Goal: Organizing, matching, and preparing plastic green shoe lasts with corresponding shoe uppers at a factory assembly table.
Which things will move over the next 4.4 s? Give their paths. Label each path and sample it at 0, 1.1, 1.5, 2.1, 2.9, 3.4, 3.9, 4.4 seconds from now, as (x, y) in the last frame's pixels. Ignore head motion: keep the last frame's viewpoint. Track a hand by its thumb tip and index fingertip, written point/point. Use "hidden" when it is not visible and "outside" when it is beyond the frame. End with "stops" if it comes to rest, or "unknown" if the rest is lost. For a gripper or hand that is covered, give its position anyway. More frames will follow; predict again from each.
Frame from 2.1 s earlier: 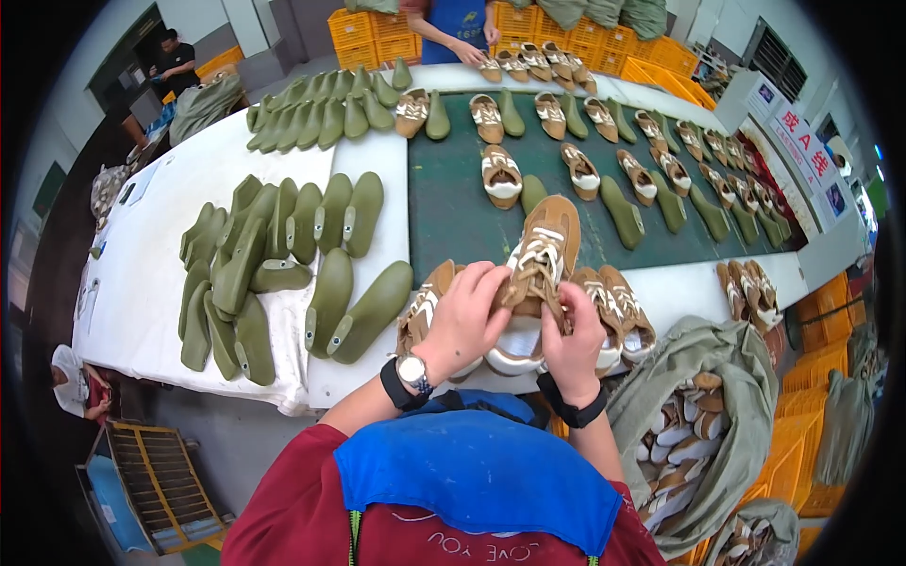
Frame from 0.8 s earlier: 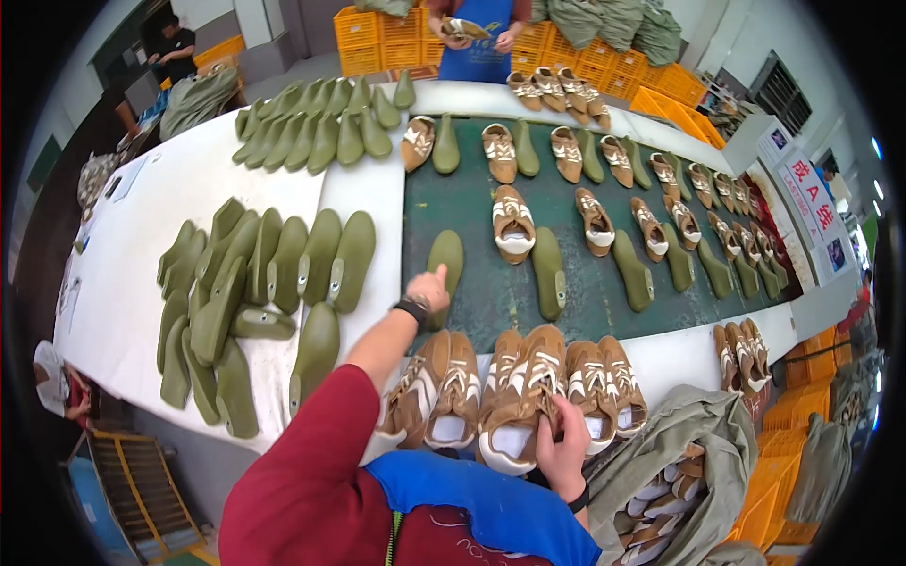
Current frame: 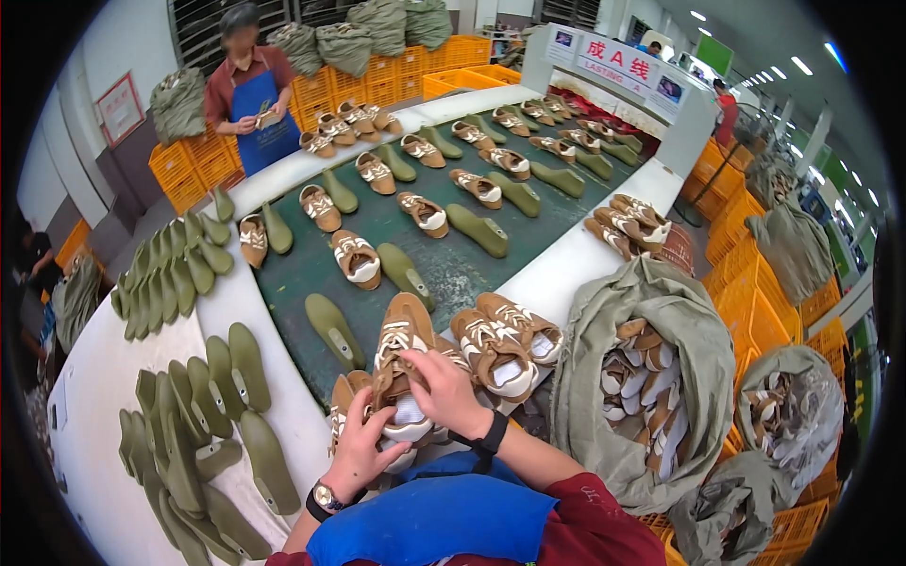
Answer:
brown and white shoe upper: (403, 362) (289, 303) (310, 296) stops
brown and white shoe upper: hidden hidden hidden hidden (580, 373) (433, 373) (420, 404) (416, 400)
left hand: (409, 446)/(393, 414) (310, 324)/(297, 311) (332, 370)/(326, 348) (412, 443)/(423, 407) (515, 437)/(512, 380) (427, 413)/(422, 373) (419, 414)/(410, 398) (412, 418)/(400, 394)
right hand: (415, 381)/(405, 353) (450, 413)/(445, 402) (489, 384)/(486, 373) (663, 440)/(676, 441) (606, 378)/(593, 358) (461, 390)/(459, 359) (461, 407)/(438, 395) (452, 410)/(432, 410)

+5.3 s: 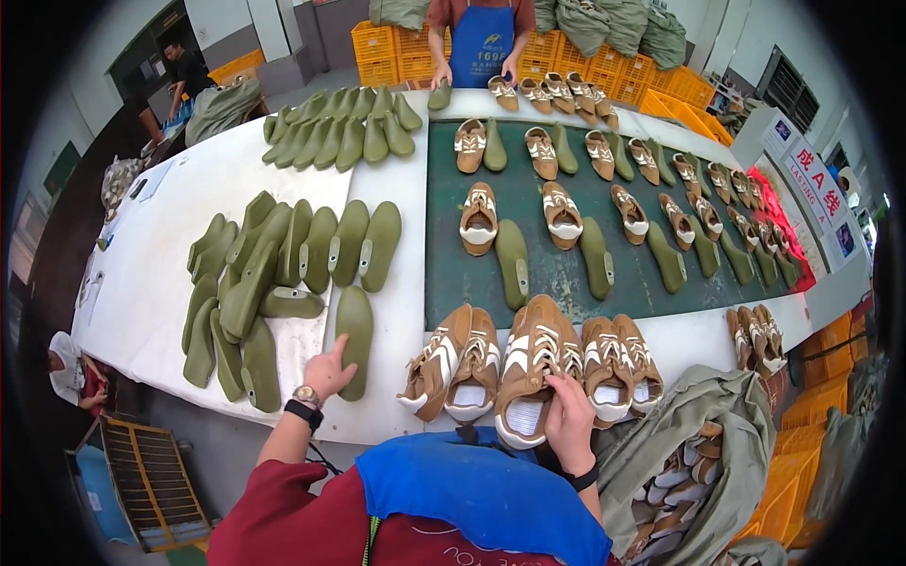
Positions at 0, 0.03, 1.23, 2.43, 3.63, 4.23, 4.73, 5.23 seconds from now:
brown and white shoe upper: (531, 371) (531, 371) (470, 322) (490, 364) (547, 321) (546, 354) (556, 374) (540, 335)
green plastic shoe last: (353, 340) (357, 343) (390, 342) (390, 342) (377, 346) (445, 269) (443, 269) (463, 258)
left hand: (353, 368)/(341, 336) (357, 371)/(346, 338) (458, 308)/(481, 307) (479, 316)/(518, 335) (371, 358)/(360, 331) (451, 276)/(448, 273) (456, 280)/(447, 264) (496, 385)/(517, 327)
right hand: (563, 395)/(554, 379) (563, 394)/(554, 379) (497, 413)/(512, 379) (510, 357)/(515, 336) (610, 360)/(585, 354) (590, 399)/(587, 400) (593, 426)/(593, 424) (533, 399)/(545, 385)

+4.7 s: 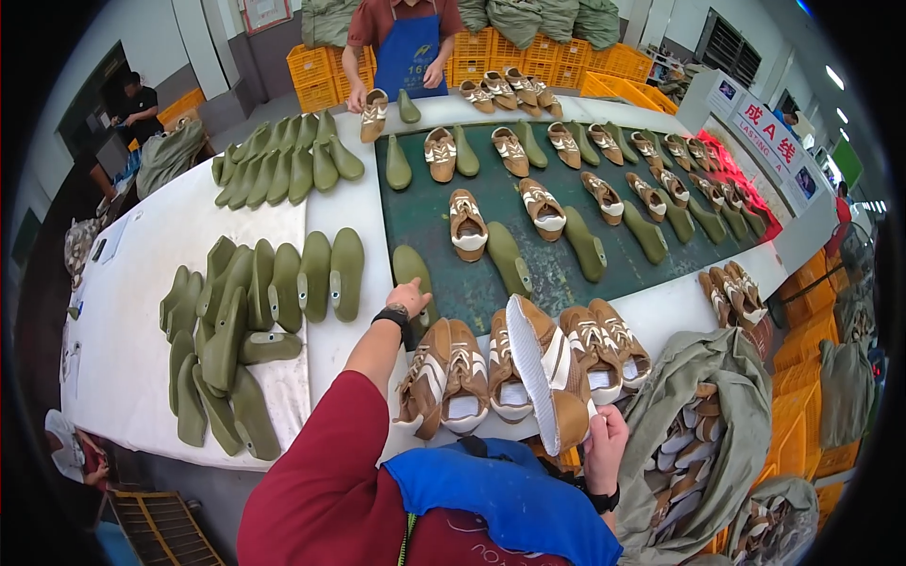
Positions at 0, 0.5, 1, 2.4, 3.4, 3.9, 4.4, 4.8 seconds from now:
brown and white shoe upper: (546, 374) (525, 339) (439, 324) (584, 366) (586, 385) (594, 386) (595, 375) (589, 368)
green plastic shoe last: (413, 287) (440, 272) stops
brown and white shoe upper: hidden hidden hidden hidden (627, 470) (627, 470) (651, 466) (672, 462)
left hand: (429, 296)/(417, 281) (491, 396)/(501, 337) (427, 367)/(420, 339) (560, 411)/(554, 369) (559, 438)/(559, 396) (569, 441)/(565, 399) (565, 424)/(566, 383) (557, 416)/(564, 373)
right hand: (592, 416)/(592, 414) (530, 402)/(538, 386) (594, 392)/(605, 373) (673, 515)/(681, 522) (650, 511)/(668, 512) (646, 505)/(653, 511) (660, 450)/(660, 447) (668, 519)/(676, 526)

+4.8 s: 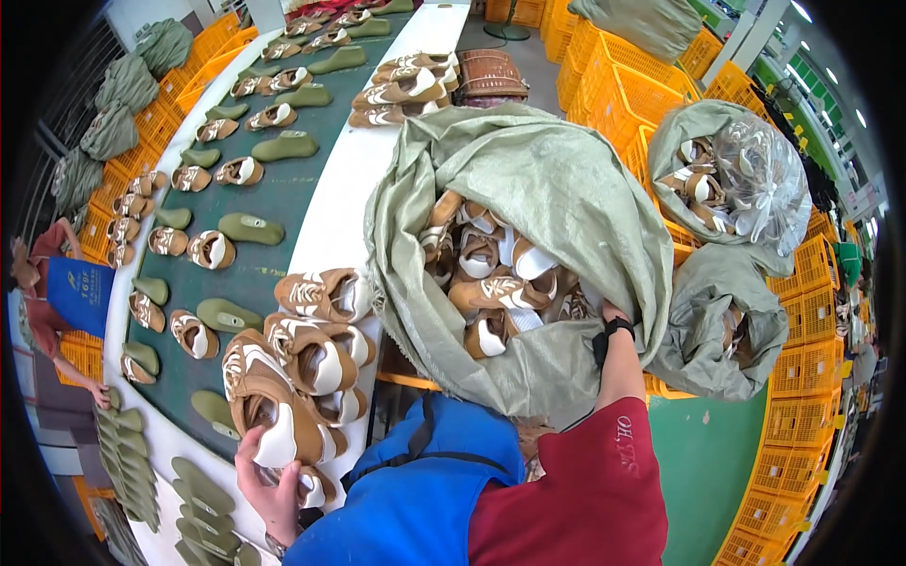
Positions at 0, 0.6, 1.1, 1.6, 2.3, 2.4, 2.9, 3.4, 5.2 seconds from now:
brown and white shoe upper: (269, 403) (265, 400) (275, 378) (285, 390) (255, 414) (253, 423) (264, 415) (277, 414) (200, 385)
large grey-green woven sack: (518, 262) (518, 262) (518, 262) (512, 265) (504, 254) (495, 255) (477, 253) (493, 254) (486, 279)
brown and white shoe upper: hidden hidden (543, 316) (463, 312) (463, 312) (463, 312) (463, 312) (463, 312) hidden
left hand: (294, 466)/(256, 438) (291, 464)/(251, 434) (299, 452)/(260, 421) (308, 462)/(267, 435) (294, 483)/(254, 469) (291, 487)/(253, 474) (298, 487)/(262, 467) (310, 481)/(270, 464) (217, 407)/(202, 394)
right hand: (604, 287)/(622, 278) (593, 314)/(614, 303) (544, 334)/(544, 325) (584, 325)/(621, 276) (578, 218)/(584, 208) (573, 156)/(557, 150) (548, 163)/(545, 163) (559, 323)/(587, 304) (595, 281)/(633, 267)

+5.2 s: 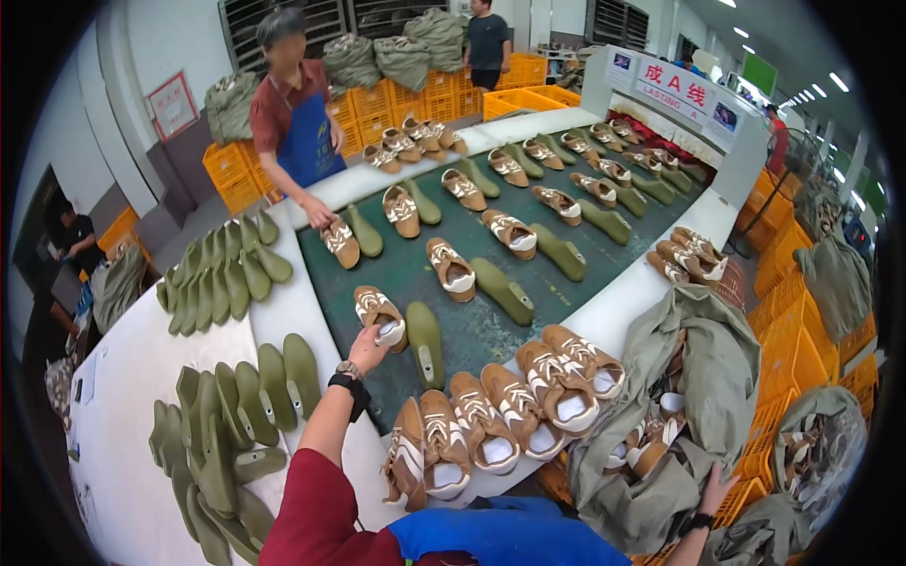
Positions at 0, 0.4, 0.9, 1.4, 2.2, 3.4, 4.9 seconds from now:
brown and white shoe upper: (379, 316) (423, 303) stops
large grey-green woven sack: (665, 424) (671, 417) (706, 421) (705, 408) (725, 437) (699, 409) (688, 403)
brown and white shoe upper: hidden hidden hidden hidden hidden (690, 371) (634, 432)
left hand: (387, 346)/(380, 325) (554, 364)/(568, 334) (657, 404)/(696, 373) (645, 377)/(690, 347) (729, 371)/(719, 371) (674, 380)/(667, 367) (611, 456)/(624, 436)
right hand: (718, 466)/(739, 471) (704, 429)/(728, 421) (708, 402)/(723, 391) (676, 393)/(669, 396) (748, 414)/(764, 408) (736, 402)/(744, 394) (729, 364)/(747, 359)

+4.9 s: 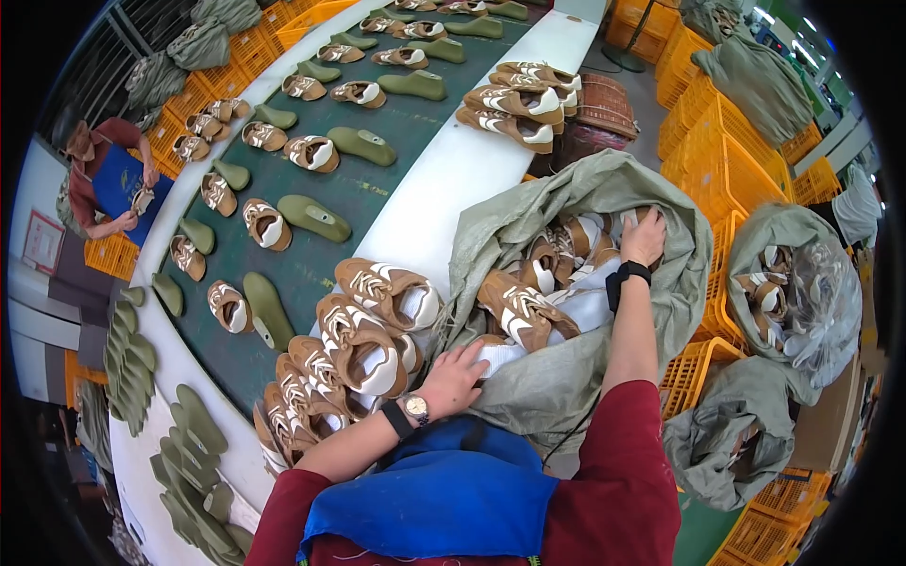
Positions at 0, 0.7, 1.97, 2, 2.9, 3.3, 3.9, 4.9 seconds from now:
green plastic shoe last: (201, 419) (201, 419) (201, 419) (201, 419) (201, 419) (201, 419) (201, 419) (240, 357)
large grey-green woven sack: (573, 290) (566, 299) (569, 309) stops
brown and white shoe upper: (527, 311) (527, 311) (487, 350) (486, 345) (362, 368) (306, 398) (239, 401) (303, 401)
left hand: (476, 392)/(485, 363) (473, 400)/(482, 371) (438, 282)/(449, 274) (433, 281)/(445, 275) (368, 416)/(381, 366) (306, 428)/(325, 399) (250, 436)/(213, 398) (262, 368)/(249, 350)
right hand: (628, 217)/(654, 205) (614, 225)/(616, 215) (496, 428)/(536, 409) (492, 427)/(532, 407) (382, 354)/(355, 326) (301, 401)/(277, 368) (273, 425)/(236, 404) (345, 395)/(322, 374)

